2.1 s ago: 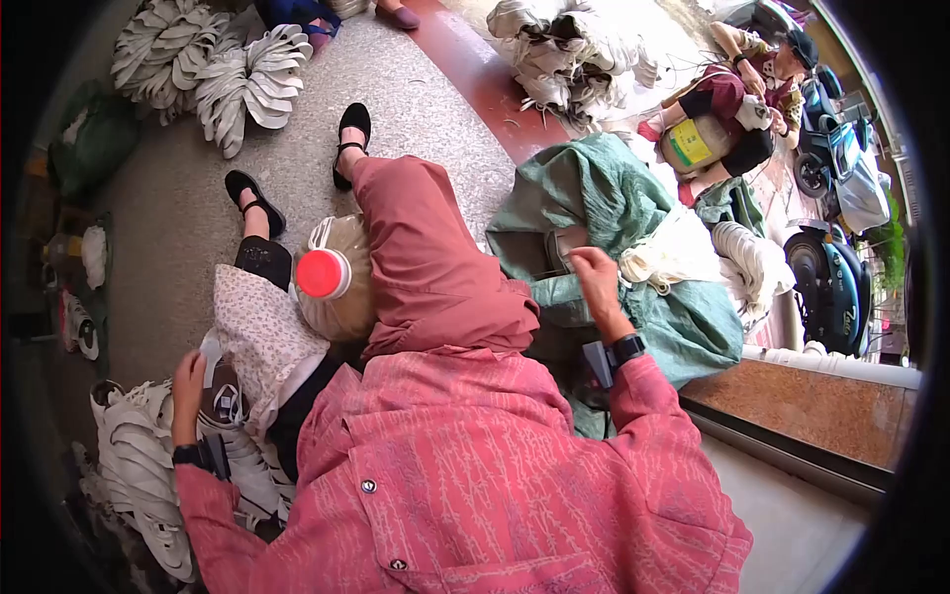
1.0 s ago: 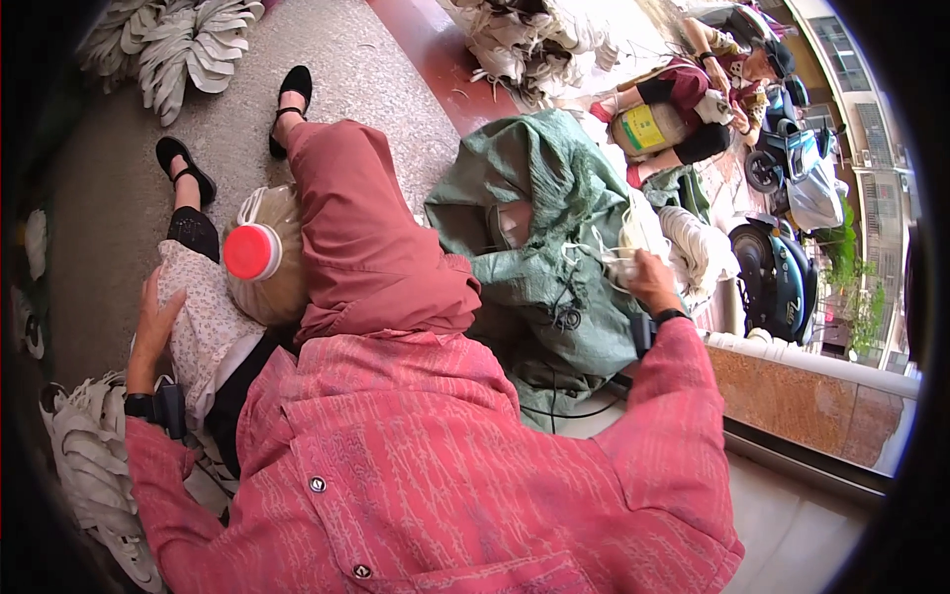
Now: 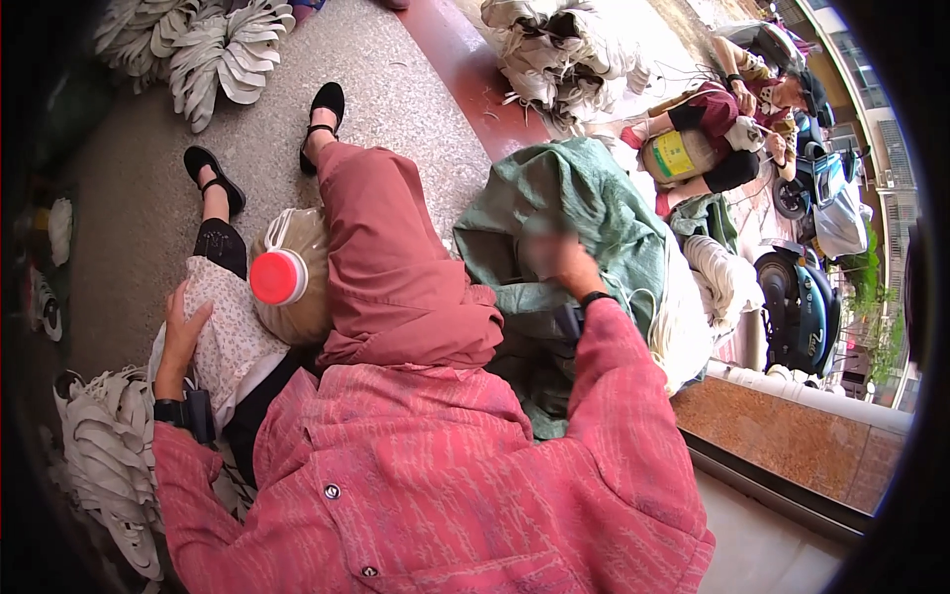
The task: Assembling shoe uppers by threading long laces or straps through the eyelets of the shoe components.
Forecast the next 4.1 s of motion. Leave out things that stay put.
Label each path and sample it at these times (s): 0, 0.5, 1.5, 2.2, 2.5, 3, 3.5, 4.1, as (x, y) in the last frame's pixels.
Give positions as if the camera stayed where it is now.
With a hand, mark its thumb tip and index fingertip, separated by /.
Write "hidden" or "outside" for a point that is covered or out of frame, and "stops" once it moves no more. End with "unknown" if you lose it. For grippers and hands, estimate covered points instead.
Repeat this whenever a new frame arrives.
green woven sack: (564, 252) (554, 236) (557, 217) (572, 242) (569, 235) (551, 228) (564, 213) (558, 205)
left hand: (206, 306)/(187, 281) (226, 303)/(207, 273) (227, 301)/(211, 270) (237, 296)/(222, 262) (233, 297)/(218, 264) (245, 215)/(254, 186) (507, 277)/(501, 259) (481, 251)/(481, 230)
right hand: (559, 259)/(570, 247) (580, 176)/(588, 181) (551, 182)/(556, 167) (613, 222)/(612, 219) (596, 220)/(588, 209) (518, 252)/(522, 250) (536, 217)/(526, 204) (538, 235)/(518, 226)

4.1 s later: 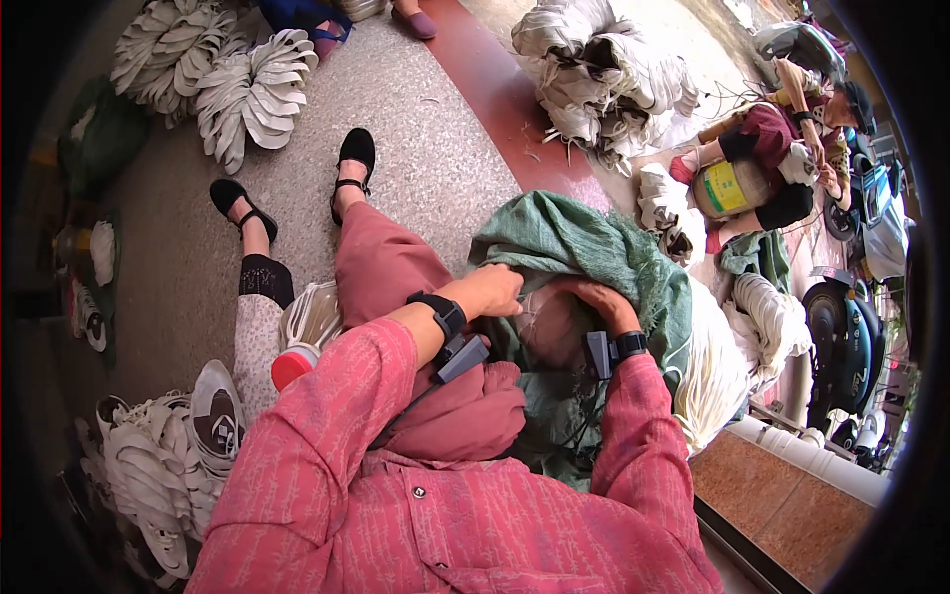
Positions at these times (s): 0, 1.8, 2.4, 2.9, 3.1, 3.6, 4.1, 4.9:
tied bundle of white shoe uppers: hidden (548, 314) (538, 344) (540, 351) (541, 350) (537, 354) stops
left hand: (513, 319)/(515, 293) (508, 283)/(516, 244) (532, 332)/(544, 300) (531, 335)/(528, 309) (531, 337)/(530, 310) (537, 355)/(533, 325) (526, 365)/(522, 332) (538, 370)/(522, 334)
right hand: (577, 296)/(557, 284) (553, 300)/(557, 270) (572, 313)/(556, 283) (579, 272)/(590, 244) (562, 281)/(564, 262) (561, 230)/(565, 232) (536, 281)/(531, 271) (537, 300)/(543, 299)

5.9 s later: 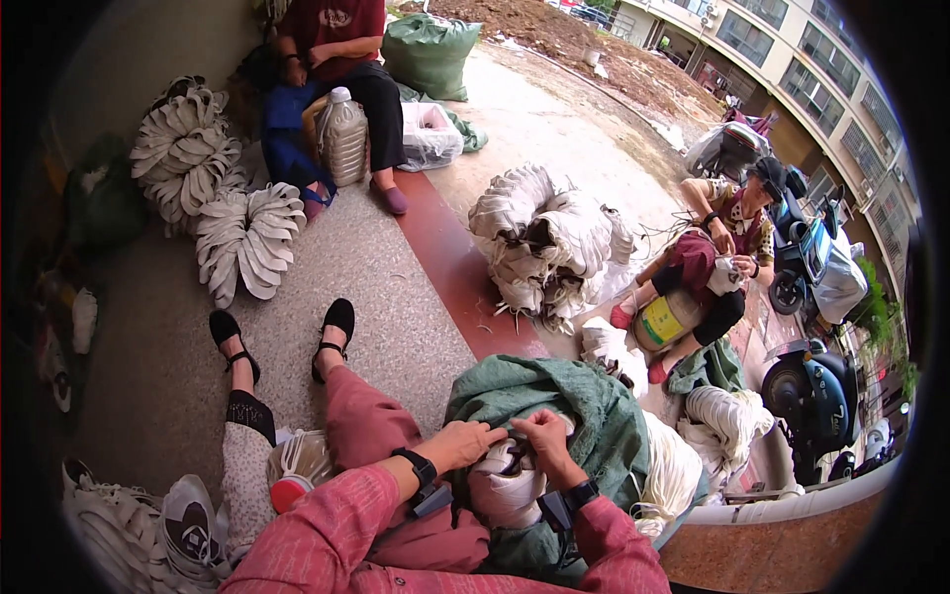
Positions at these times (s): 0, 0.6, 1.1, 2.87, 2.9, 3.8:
bundle of cream laces: (669, 472) (669, 472) (669, 472) (635, 471) (636, 473) (634, 464)
green woven sack: (572, 423) (555, 443) (553, 438) (568, 467) stops
tied bundle of white shoe uppers: (509, 472) (505, 491) (519, 489) (504, 440) (505, 445) (391, 343)
left hand: (487, 446)/(499, 434) (488, 438)/(493, 437) (470, 424)/(475, 419) (512, 448)/(492, 446) (518, 450)/(499, 455) (351, 295)/(351, 303)
right hand: (513, 419)/(527, 424) (530, 432)/(534, 448) (548, 493)/(572, 506) (579, 533)/(606, 514) stops

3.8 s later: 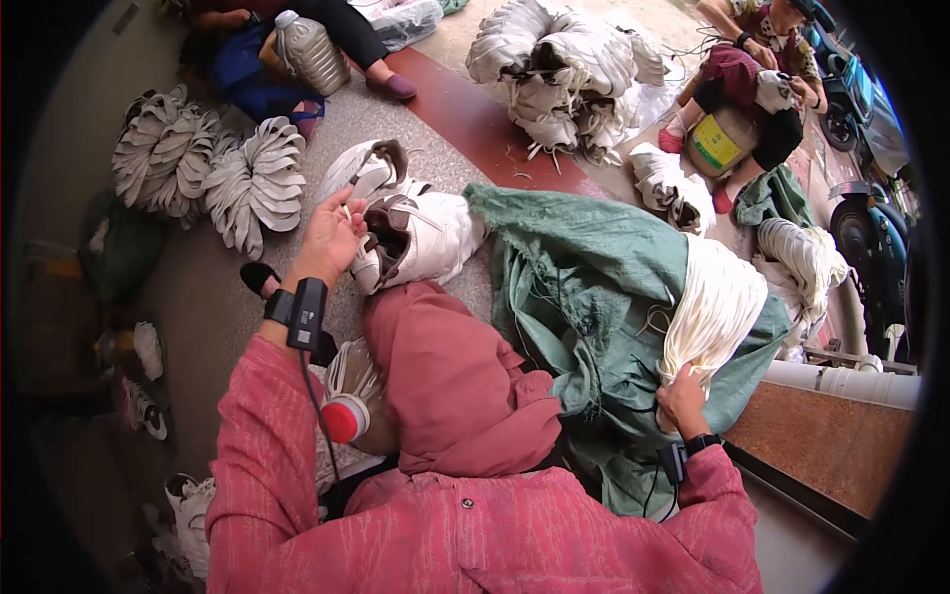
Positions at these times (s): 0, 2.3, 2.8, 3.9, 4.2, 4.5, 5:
bundle of cream laces: (711, 312) (624, 273) stops
tied bundle of white shoe uppers: (408, 226) (381, 235) (373, 245) (342, 251) (303, 243) (362, 232) (451, 239)
left hand: (348, 193)/(353, 201) (303, 239)/(306, 257) (299, 271)/(317, 267) (285, 270)/(303, 270) (297, 247)/(307, 259) (403, 247)/(380, 236) (456, 306)/(425, 281)
right hand: (663, 391)/(686, 371) (455, 289)/(451, 290) (451, 259)/(447, 255) (407, 193)/(413, 206) (459, 24)/(458, 66) (259, 115)/(248, 116) (745, 126)/(747, 140)

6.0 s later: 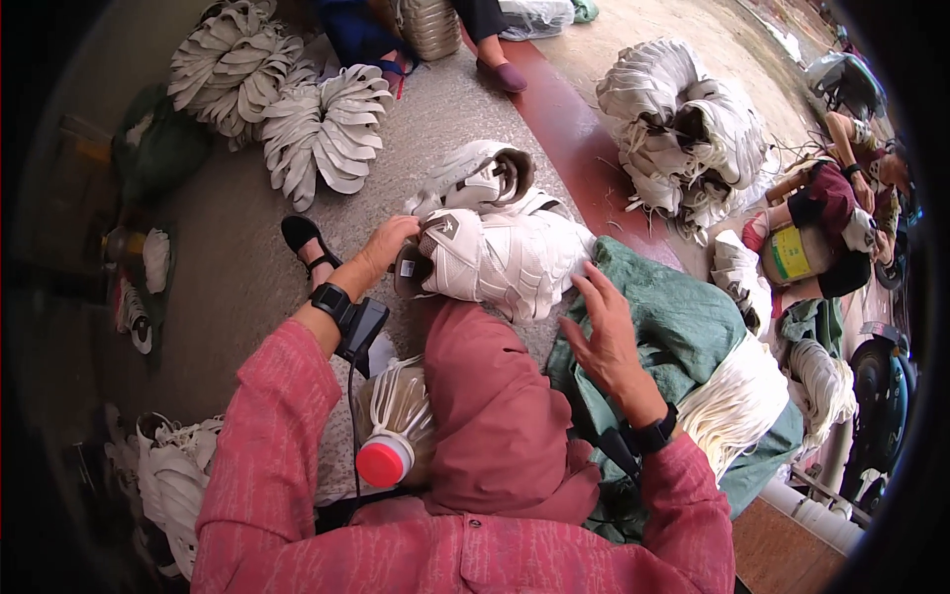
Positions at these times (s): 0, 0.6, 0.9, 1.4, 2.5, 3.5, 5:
tied bundle of white shoe uppers: (497, 245) (498, 211) (519, 223) (358, 574) (344, 562) (303, 497) outside
left hand: (418, 229)/(422, 231) (478, 182)/(492, 189) (504, 203)/(513, 204) unknown
right hand: (569, 322)/(578, 277) (540, 236)/(542, 200) (580, 219)/(590, 188) unknown

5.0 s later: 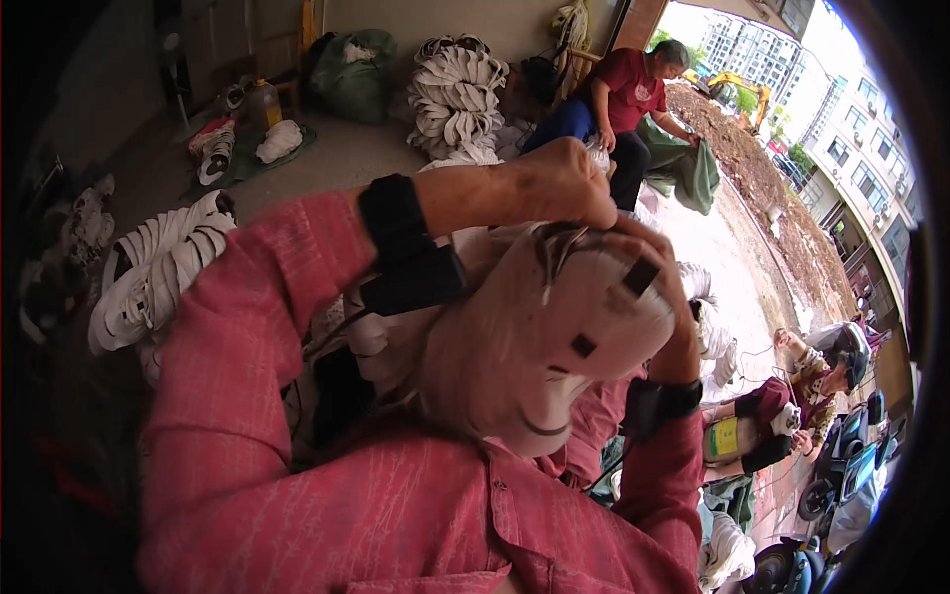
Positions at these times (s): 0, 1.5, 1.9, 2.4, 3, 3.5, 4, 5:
tied bundle of white shoe uppers: (520, 334) (474, 336) (460, 330) (487, 330) (519, 327) (511, 323) (504, 328) (504, 339)
left hand: (602, 234)/(581, 231) (456, 289)/(471, 265) (422, 282)/(437, 265) (429, 311)/(460, 305) (454, 363)/(459, 341) (454, 285)/(459, 291) (517, 221)/(539, 236) (517, 349)/(532, 287)
right hand: (626, 266)/(608, 233) (534, 257)/(516, 247) (510, 254)/(491, 239) (575, 272)/(575, 253) (630, 314)/(614, 298) (593, 289)/(584, 268) (574, 269)/(556, 251) (569, 311)/(565, 291)

